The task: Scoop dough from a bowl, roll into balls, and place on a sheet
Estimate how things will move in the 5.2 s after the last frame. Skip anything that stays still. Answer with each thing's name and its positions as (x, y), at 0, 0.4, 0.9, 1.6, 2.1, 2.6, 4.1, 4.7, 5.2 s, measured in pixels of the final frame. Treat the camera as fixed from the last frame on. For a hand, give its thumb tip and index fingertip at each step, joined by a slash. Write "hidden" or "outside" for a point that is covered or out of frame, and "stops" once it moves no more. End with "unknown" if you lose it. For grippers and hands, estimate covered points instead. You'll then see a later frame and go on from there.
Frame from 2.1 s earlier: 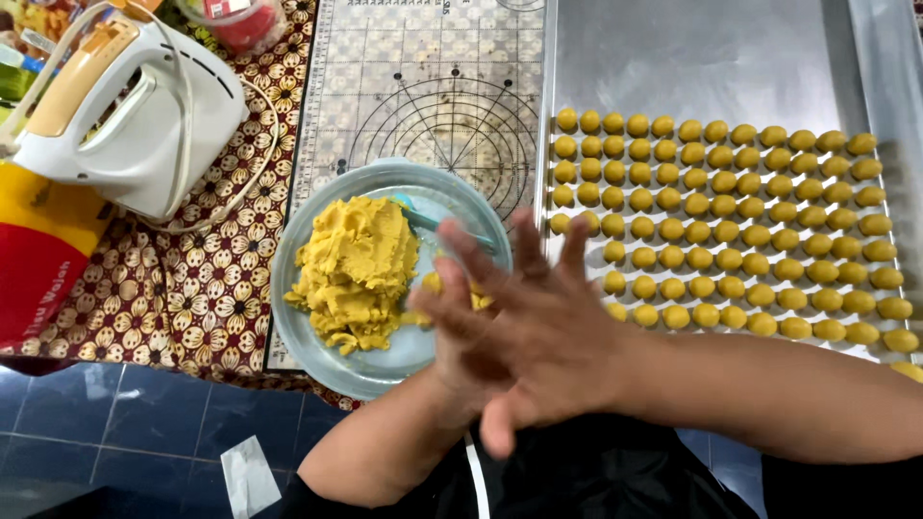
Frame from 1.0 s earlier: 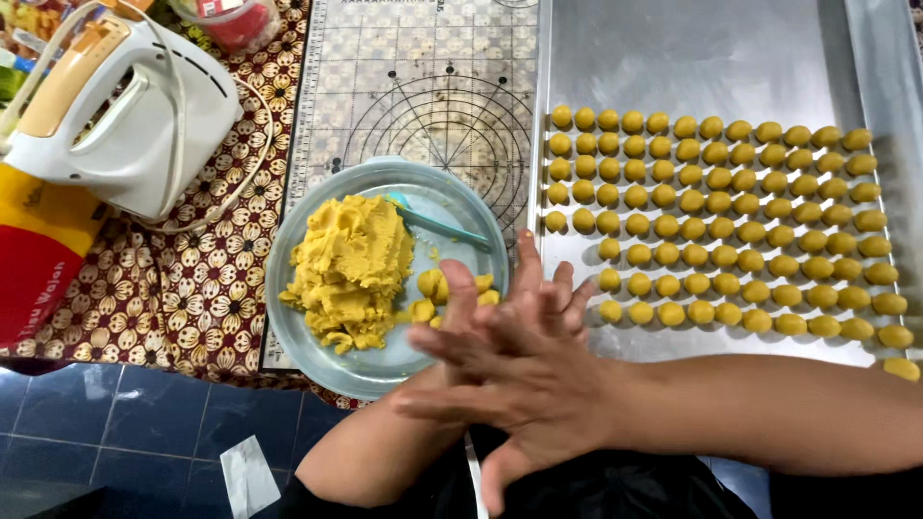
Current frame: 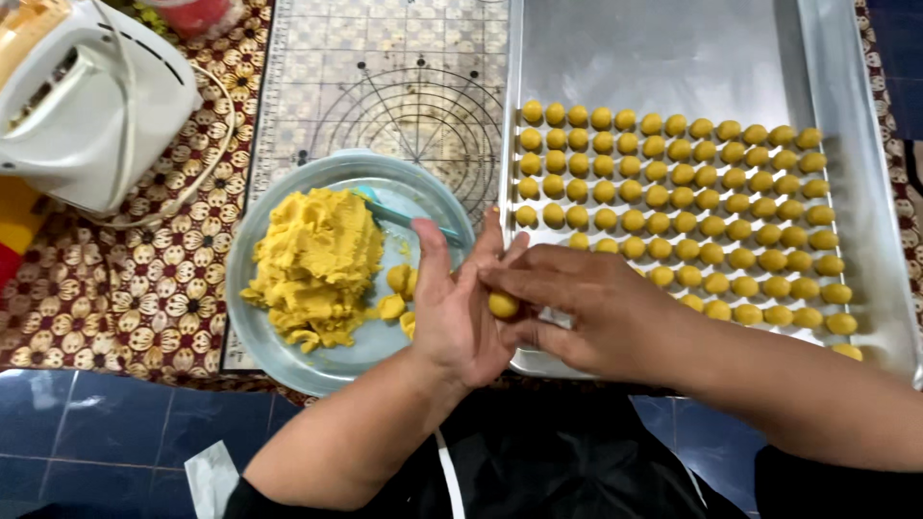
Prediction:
yellow dough ball: (503, 304) (583, 212) (564, 243) (560, 241) (561, 243) hidden (549, 245) stops
left hand: (414, 227)/(503, 209) (467, 178)/(519, 169) (527, 273)/(527, 180) (532, 284)/(552, 192) (531, 281)/(557, 196) (531, 281)/(555, 240) (367, 277)/(390, 231) (364, 237)/(469, 223) (380, 274)/(475, 226)
right hand: (509, 336)/(485, 281) (576, 240)/(570, 203) (559, 251)/(569, 237) (568, 257)/(572, 248) (573, 254)/(580, 257) (575, 250)/(574, 242) (456, 284)/(468, 281) (426, 333)/(427, 230) (414, 490)/(344, 340)

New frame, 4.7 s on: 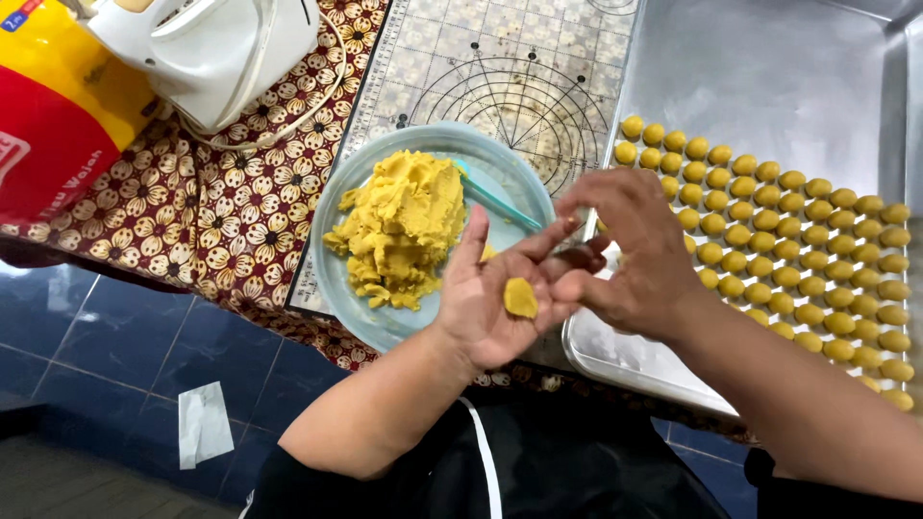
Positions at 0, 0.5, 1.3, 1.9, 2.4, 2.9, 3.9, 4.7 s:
yellow dough ball: (521, 298) hidden hidden (601, 300) (605, 303) (608, 306) (600, 329) (626, 319)
left hand: (470, 207)/(579, 216) (481, 245)/(577, 220) (527, 240)/(616, 214) (517, 224)/(619, 207) (542, 439)/(539, 252) (515, 233)/(630, 207) (521, 239)/(623, 209) (540, 291)/(627, 230)
right hand: (549, 306)/(558, 210) (498, 456)/(476, 295) (581, 404)/(611, 207) (531, 308)/(614, 195) (613, 342)/(667, 166) (547, 312)/(616, 199) (553, 419)/(565, 239) (604, 376)/(625, 201)

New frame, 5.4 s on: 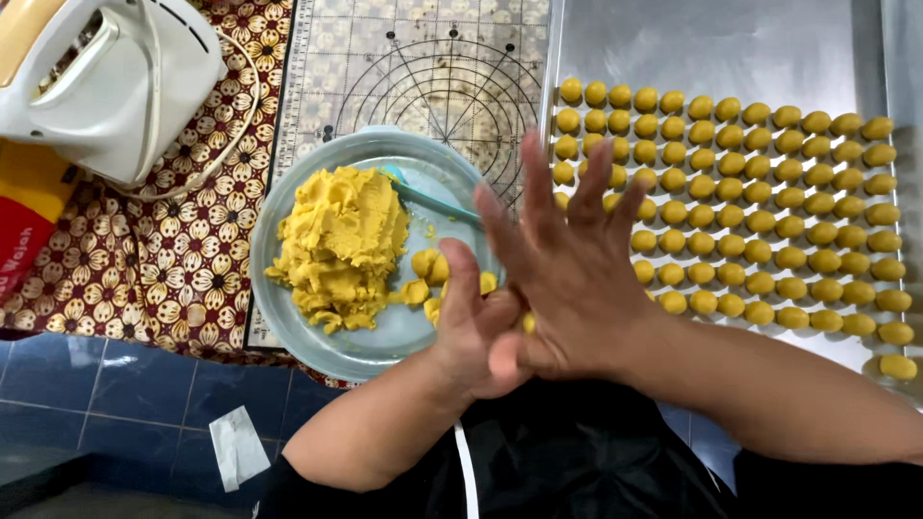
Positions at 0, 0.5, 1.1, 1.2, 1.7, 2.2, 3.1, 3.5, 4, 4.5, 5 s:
yellow dough ball: (529, 323) (514, 323) hidden hidden hidden (522, 321) (571, 244) (568, 231) (550, 233) stops
left hand: (423, 246)/(524, 218) (432, 239)/(544, 206) (451, 338)/(464, 231) (420, 233)/(519, 201) (428, 240)/(538, 187) (416, 227)/(537, 201) (476, 183)/(543, 169) (541, 234)/(556, 211) (539, 249)/(544, 231) (536, 252)/(549, 224) (537, 253)/(552, 226)
right hand: (493, 410)/(471, 227) (625, 312)/(584, 113) (487, 432)/(432, 281) (485, 463)/(418, 321) (490, 307)/(487, 189) (560, 312)/(537, 146) (569, 274)/(560, 233) (570, 239)/(564, 214) (561, 243)/(557, 231) (573, 240)/(571, 221) (568, 239)/(581, 238)

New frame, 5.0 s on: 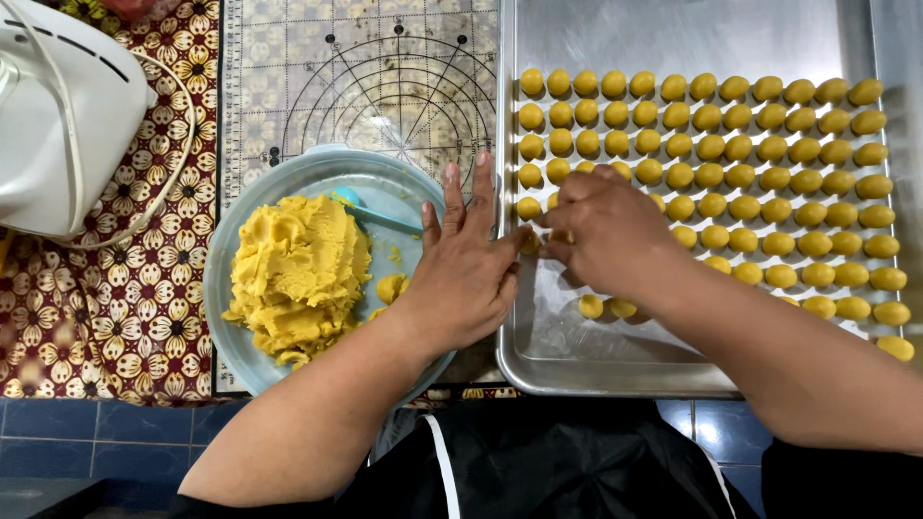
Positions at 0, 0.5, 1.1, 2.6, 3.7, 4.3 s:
left hand: (510, 272)/(526, 237) (516, 272)/(520, 242) (465, 282)/(484, 223) (392, 276)/(515, 232) (522, 271)/(643, 253) (517, 278)/(637, 242)
right hand: (545, 246)/(559, 243) (573, 249)/(577, 238) (531, 272)/(537, 239) outside/(327, 405) (594, 516)/(557, 373) outside/(518, 423)

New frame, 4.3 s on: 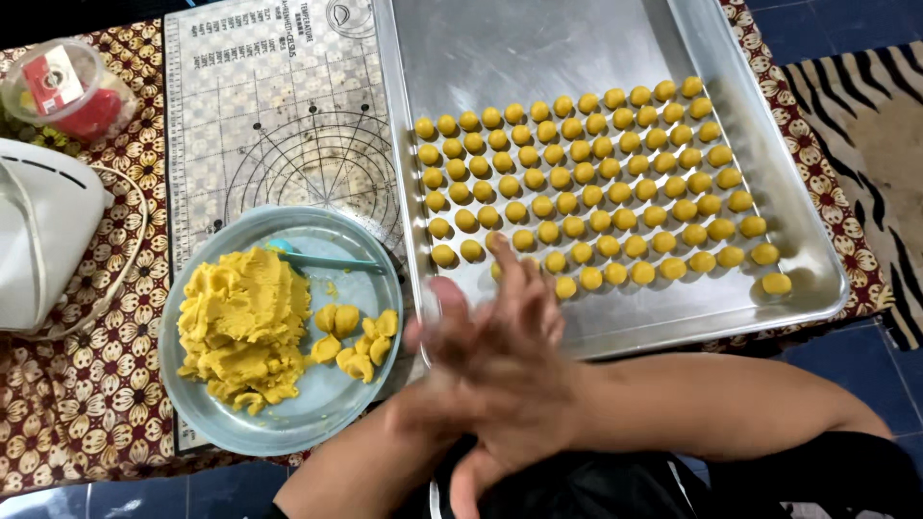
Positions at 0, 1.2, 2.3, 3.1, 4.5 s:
yellow dough ball: hidden (492, 352) hidden hidden (441, 305)
left hand: (405, 283)/(505, 237) (394, 294)/(496, 245) (377, 296)/(478, 245) (377, 294)/(471, 257) (338, 268)/(415, 226)
right hand: (464, 513)/(396, 391) (476, 428)/(447, 274) (469, 483)/(402, 339) (459, 475)/(403, 326) (447, 327)/(422, 285)

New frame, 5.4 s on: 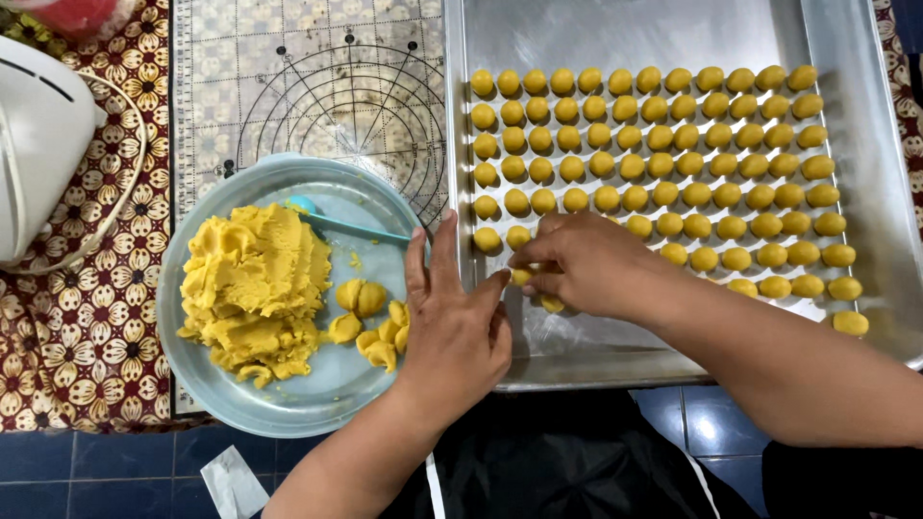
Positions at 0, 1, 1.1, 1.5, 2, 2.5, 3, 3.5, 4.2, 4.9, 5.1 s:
yellow dough ball: hidden hidden hidden hidden hidden (298, 386) (371, 419) (393, 412) (425, 401) hidden hidden
left hand: (495, 306)/(504, 275) (499, 319)/(510, 266) (495, 318)/(505, 260) (290, 340)/(271, 287) (255, 368)/(192, 301) (249, 304)/(341, 253) (237, 339)/(349, 266) (330, 299)/(406, 235) (315, 315)/(416, 263) (352, 295)/(420, 249) (329, 302)/(434, 247)
right hand: (526, 281)/(518, 265) (526, 286)/(527, 270) (525, 290)/(520, 260) (462, 304)/(446, 272) (338, 313)/(339, 309) (272, 440)/(273, 403) outside/(260, 387) outside/(262, 428) (407, 415)/(398, 234) (406, 507)/(342, 327) outside/(360, 389)

